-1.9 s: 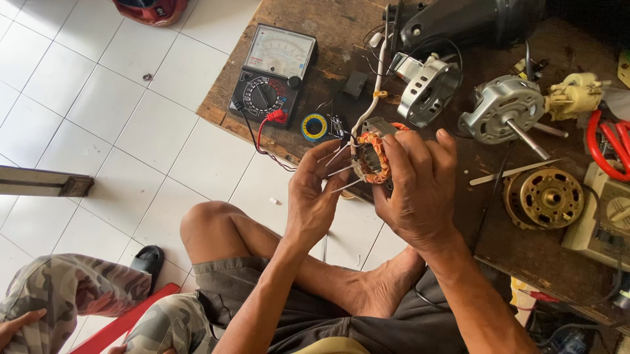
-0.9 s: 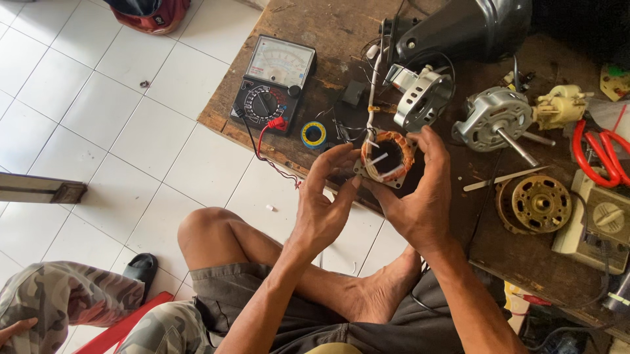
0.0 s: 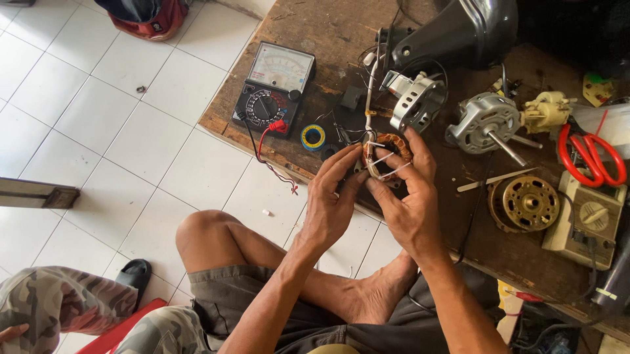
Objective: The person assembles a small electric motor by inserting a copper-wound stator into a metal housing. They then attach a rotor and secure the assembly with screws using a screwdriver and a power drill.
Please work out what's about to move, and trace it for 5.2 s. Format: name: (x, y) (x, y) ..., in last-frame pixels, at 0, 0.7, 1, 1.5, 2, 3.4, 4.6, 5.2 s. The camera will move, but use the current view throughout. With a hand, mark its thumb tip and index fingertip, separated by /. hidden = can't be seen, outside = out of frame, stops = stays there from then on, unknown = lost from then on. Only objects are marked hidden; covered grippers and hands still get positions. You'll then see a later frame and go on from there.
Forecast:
copper-wound motor stator: (388, 157) (387, 158) (395, 158) (411, 155) (407, 155) (409, 154) (411, 155) (420, 163)
left hand: (363, 172)/(362, 147) (348, 167)/(355, 138) (365, 156)/(378, 136) (385, 153)/(389, 145) (385, 153)/(388, 152) (390, 157)/(388, 158) (378, 163)/(400, 159) (405, 175)/(411, 172)
right hand: (368, 180)/(378, 153) (369, 183)/(385, 157) (391, 184)/(395, 174) (393, 168)/(406, 154) (391, 168)/(396, 161) (392, 169)/(397, 162) (389, 181)/(479, 132) (408, 194)/(459, 131)

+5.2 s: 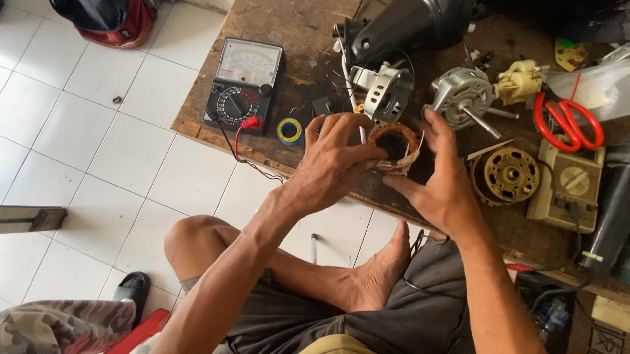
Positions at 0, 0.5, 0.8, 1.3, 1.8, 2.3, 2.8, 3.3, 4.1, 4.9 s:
copper-wound motor stator: (394, 147) (389, 144) (387, 142) (389, 142) (394, 146) (393, 147) (382, 156) (385, 154) (369, 164) (369, 160)
left hand: (380, 161)/(386, 157) (374, 168)/(379, 159) (376, 170)/(379, 159) (376, 168)/(378, 164) (374, 169)/(383, 160) (359, 170)/(370, 151) (351, 168)/(352, 158) (356, 163)/(357, 158) (344, 161)/(345, 160) (342, 175)/(355, 170)
right hand: (385, 179)/(429, 110) (381, 153)/(384, 165) (388, 145)/(386, 160) (379, 149)/(377, 165) (383, 169)/(378, 174) (405, 180)/(432, 119) (374, 174)/(407, 131) (369, 172)/(416, 135) (358, 180)/(394, 151) (360, 179)/(382, 154)

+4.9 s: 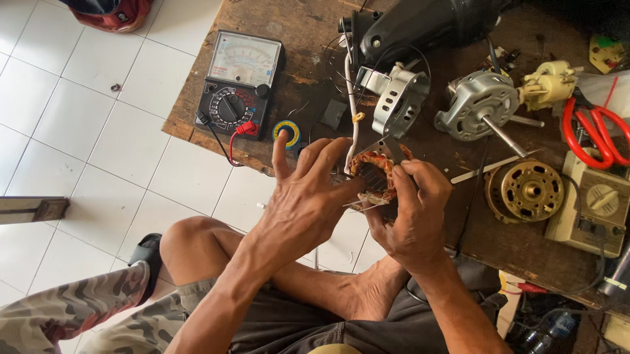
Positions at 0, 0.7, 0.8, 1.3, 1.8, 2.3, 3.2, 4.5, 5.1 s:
copper-wound motor stator: (375, 176) (377, 177) (377, 176) (378, 177) (377, 177) (377, 177) (386, 174) (386, 176) (401, 176)
left hand: (344, 192)/(359, 187) (346, 195)/(362, 197) (346, 194)/(362, 197) (350, 196)/(367, 198) (356, 194)/(370, 192) (343, 200)/(359, 191) (351, 207)/(347, 171) (381, 212)/(350, 175) (397, 201)/(393, 180)
right hand: (365, 196)/(390, 169) (364, 200)/(398, 164) (365, 197)/(394, 167) (370, 199)/(400, 165) (370, 200)/(411, 165) (366, 198)/(411, 164) (365, 196)/(424, 169) (392, 214)/(408, 146) (621, 187)/(621, 171)

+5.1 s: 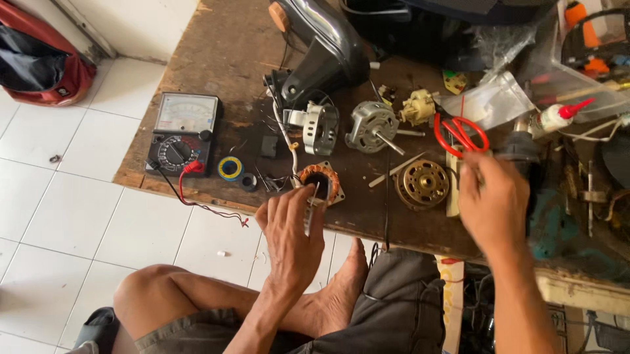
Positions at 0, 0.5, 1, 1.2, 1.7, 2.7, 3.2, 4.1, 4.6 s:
red-handled scissors: (456, 131) (483, 120) (384, 219) (369, 213) (366, 213) (358, 216) (356, 217) (341, 211) (415, 187)
left hand: (320, 205)/(314, 188) (325, 200)/(322, 206) (320, 200)/(326, 200) (322, 201)/(327, 202) (322, 199)/(326, 200) (321, 197)/(325, 197) (317, 190)/(316, 188) (291, 191)/(294, 188) (278, 230)/(264, 246)
right hand: (467, 167)/(465, 156) (479, 133)/(486, 96) (371, 226)/(372, 198) (357, 224)/(354, 196) (355, 221)/(351, 199) (345, 223)/(344, 200) (342, 226)/(346, 204) (345, 217)/(336, 191) (392, 197)/(407, 165)

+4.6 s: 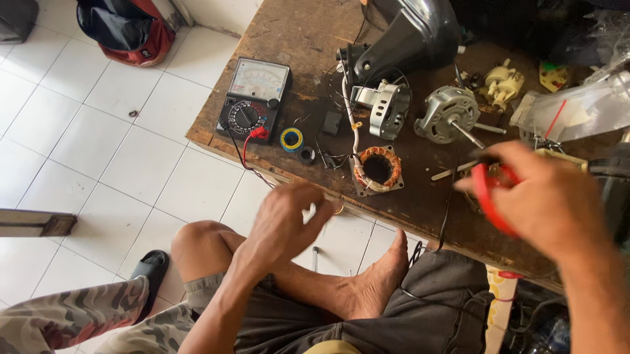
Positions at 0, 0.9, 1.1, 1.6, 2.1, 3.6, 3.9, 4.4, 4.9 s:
copper-wound motor stator: (377, 169) (373, 169) (353, 165) (324, 159) (330, 155) (359, 98) (370, 124) (370, 125) (377, 127)
slotted metal motor housing: (388, 110) (388, 110) (380, 108) (369, 124) (368, 128) (365, 135) (356, 126) (362, 134) (365, 130)
red-handled scissors: (489, 184) (554, 135) stops
left hand: (336, 203)/(319, 216) (389, 200)/(349, 157) (378, 198)/(332, 157) (340, 177)/(325, 141) (359, 188)/(326, 134) (346, 130)/(339, 146) (351, 148)/(346, 151) (348, 157)/(349, 128) (352, 156)/(354, 131)
right hand: (460, 190)/(484, 158) (419, 112)/(412, 79) (397, 99)/(385, 79) (380, 120)/(394, 122) (382, 146)/(405, 126) (354, 134)/(381, 71) (358, 158)/(386, 93) (365, 155)/(387, 95) (379, 157)/(395, 93)

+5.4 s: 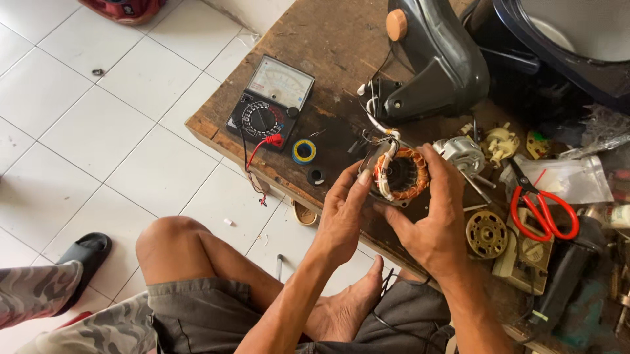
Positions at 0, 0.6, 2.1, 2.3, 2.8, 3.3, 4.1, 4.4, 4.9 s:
copper-wound motor stator: (399, 174) (381, 166) (406, 177) (401, 175) (398, 175) (396, 175) (393, 171) (396, 175) (413, 180)
slotted metal motor housing: (386, 169) (381, 161) (386, 167) (384, 166) (381, 164) (380, 164) (389, 163) (394, 167) (415, 161)
metal motor cover with rotor and shaft: (461, 159) (457, 163) (466, 197) (451, 189) (440, 190) (438, 189) (511, 167) (488, 170) (505, 170)
left hand: (366, 175)/(376, 162) (350, 168)/(359, 156) (382, 177)/(382, 159) (387, 179)/(386, 159) (383, 175)/(384, 158) (383, 175)/(382, 158) (362, 162)/(373, 154) (365, 173)/(376, 159) (381, 188)/(382, 168)
right hand: (380, 204)/(427, 148) (488, 193)/(487, 178) (526, 209)/(521, 206) (497, 201)/(497, 197) (474, 202)/(477, 194) (469, 199)/(475, 191) (517, 180)/(522, 174) (482, 191)/(480, 177) (397, 197)/(419, 182)

